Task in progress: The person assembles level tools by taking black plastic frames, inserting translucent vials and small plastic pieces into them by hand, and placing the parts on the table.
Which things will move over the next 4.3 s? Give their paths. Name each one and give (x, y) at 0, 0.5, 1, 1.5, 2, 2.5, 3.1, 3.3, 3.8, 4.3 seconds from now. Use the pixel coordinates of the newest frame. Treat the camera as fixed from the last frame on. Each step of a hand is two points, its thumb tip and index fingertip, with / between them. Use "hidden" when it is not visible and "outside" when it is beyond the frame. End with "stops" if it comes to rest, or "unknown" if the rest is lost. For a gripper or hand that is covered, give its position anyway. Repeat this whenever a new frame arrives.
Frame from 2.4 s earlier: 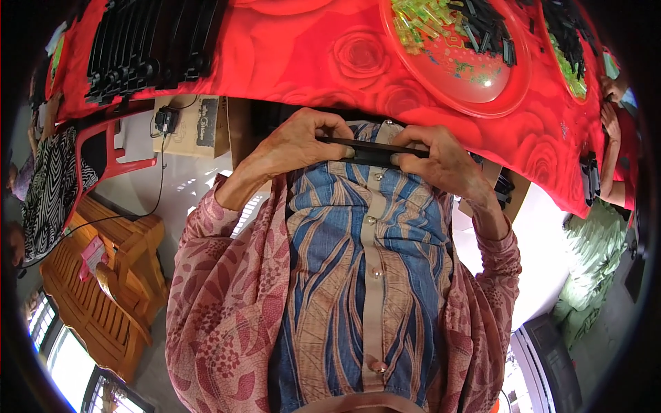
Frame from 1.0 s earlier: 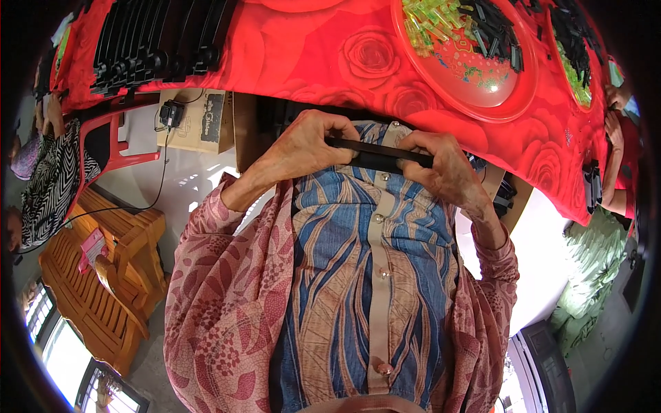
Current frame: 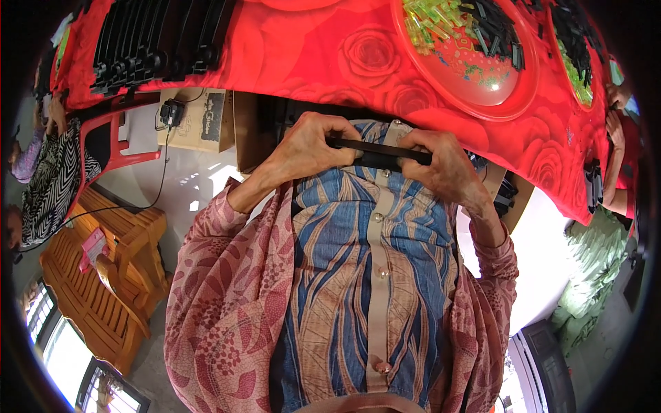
black plastic level frame: (378, 151) (379, 151) (380, 154) (382, 149) (380, 149) (374, 156) (374, 84) (384, 87) (389, 100) (375, 86)
left hand: (347, 156)/(352, 148) (349, 159)/(355, 149) (353, 160)/(352, 153) (348, 154)/(359, 145) (349, 154)/(358, 142) (368, 152)/(370, 151) (348, 82)/(374, 92) (366, 97)/(384, 94) (376, 97)/(384, 107) (362, 82)/(377, 91)
right hand: (406, 167)/(406, 153) (406, 168)/(405, 153) (404, 170)/(406, 157) (409, 163)/(406, 151) (412, 160)/(406, 150) (404, 163)/(405, 141) (401, 98)/(405, 83) (396, 92)/(402, 77) (398, 104)/(399, 91) (373, 121)/(384, 98)

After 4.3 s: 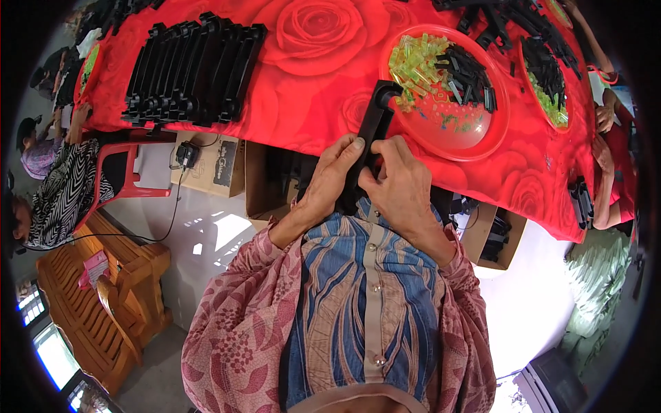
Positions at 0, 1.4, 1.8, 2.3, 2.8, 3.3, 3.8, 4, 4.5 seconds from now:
black plastic level frame: (368, 142) (365, 146) (364, 147) (287, 85) (113, 69) (140, 66) (135, 70) stops
left hand: (358, 140)/(370, 147) (376, 168)/(371, 152) (378, 176)/(375, 148) (292, 115)/(281, 102) (118, 78)/(108, 77) (143, 71)/(133, 65) (221, 73)/(207, 65) (214, 67)/(203, 60) (230, 66)/(234, 49)
right hand: (367, 171)/(375, 152) (372, 170)/(373, 155) (377, 162)/(378, 155) (380, 155)/(380, 149) (377, 153)/(379, 148) (374, 155)/(376, 150) (371, 158)/(373, 153) stops

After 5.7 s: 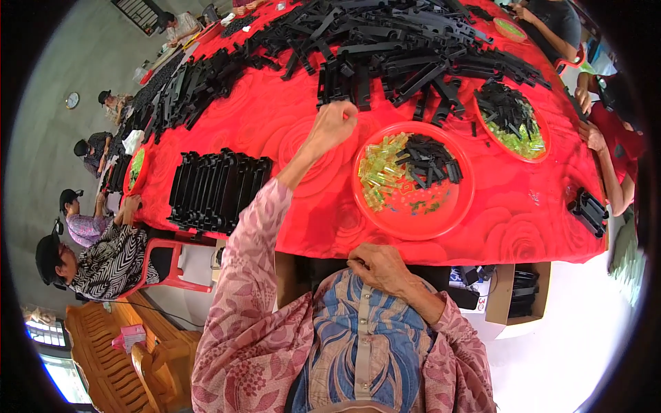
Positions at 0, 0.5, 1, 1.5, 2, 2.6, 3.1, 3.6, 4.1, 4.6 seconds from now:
black plastic level frame: (421, 81) (422, 78) (391, 78) (327, 190) (333, 214) (329, 214) (330, 214) (340, 216) (356, 220) (360, 219)
translucent yellow-green vial: hidden hidden hidden hidden hidden hidden (392, 187) (400, 204) (387, 220) (367, 221)
left hand: (354, 118)/(354, 113) (418, 93)/(406, 81) (382, 101)/(365, 90) (351, 205)/(344, 185) (327, 209)/(350, 209) (325, 208)/(344, 207) (327, 208)/(345, 207) (337, 214)/(360, 209) (351, 221)/(366, 215) (356, 223)/(368, 216)
right hand: (352, 264)/(354, 259) (351, 265)/(353, 260) (351, 264)/(352, 260) (359, 260)/(359, 256) (396, 267)/(393, 261) (405, 210)/(403, 203) (395, 196)/(391, 188) (409, 211)/(406, 200) (397, 219)/(396, 207) (375, 218)/(374, 211)

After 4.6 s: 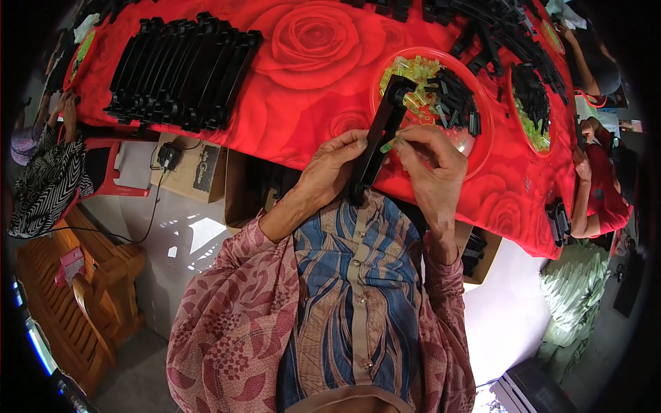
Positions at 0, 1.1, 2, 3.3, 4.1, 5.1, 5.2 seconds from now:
black plastic level frame: (380, 139) (375, 148) (383, 151) (377, 194) (369, 209) (364, 201) (366, 201)
translucent yellow-green vial: (390, 145) hidden hidden (385, 190) hidden hidden hidden
left hand: (362, 140)/(376, 135) (358, 151)/(367, 144) (365, 153)/(376, 148) (357, 198)/(370, 186) (356, 211)/(364, 197) (339, 210)/(355, 195) (340, 209)/(353, 194)
right hand: (401, 144)/(404, 137) (381, 166)/(387, 154) (388, 169)/(391, 151) (394, 170)/(399, 158) (387, 181)/(390, 175) stops

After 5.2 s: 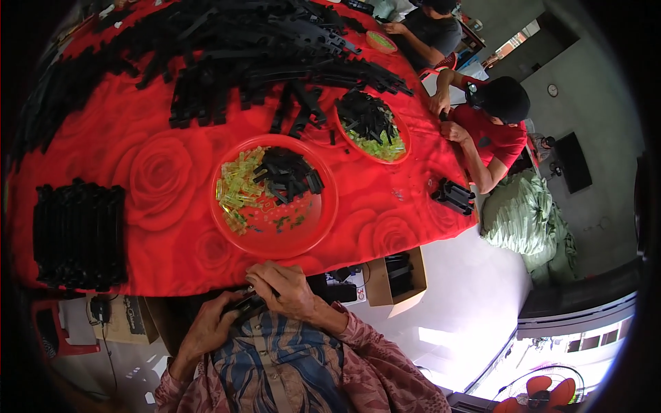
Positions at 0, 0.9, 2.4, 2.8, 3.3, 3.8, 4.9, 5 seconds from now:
black plastic level frame: (248, 300) (236, 287) (212, 276) (212, 277) (214, 275) (220, 276) (203, 282) (203, 283)
small black plastic insert: hidden hidden (205, 261) (206, 261) (210, 261) (220, 262) hidden hidden
left hand: (236, 315)/(240, 298) (174, 292)/(159, 255) (191, 268)/(220, 259) (193, 271)/(219, 263) (198, 273)/(223, 261) (202, 272)/(228, 260) (186, 292)/(198, 255) (187, 292)/(201, 257)
right hand: (251, 279)/(251, 269) (285, 242)/(278, 240) (222, 281)/(210, 270) (223, 282)/(211, 272) (227, 283)/(215, 274) (234, 290)/(219, 277) (214, 295)/(215, 280) (215, 296)/(215, 279)

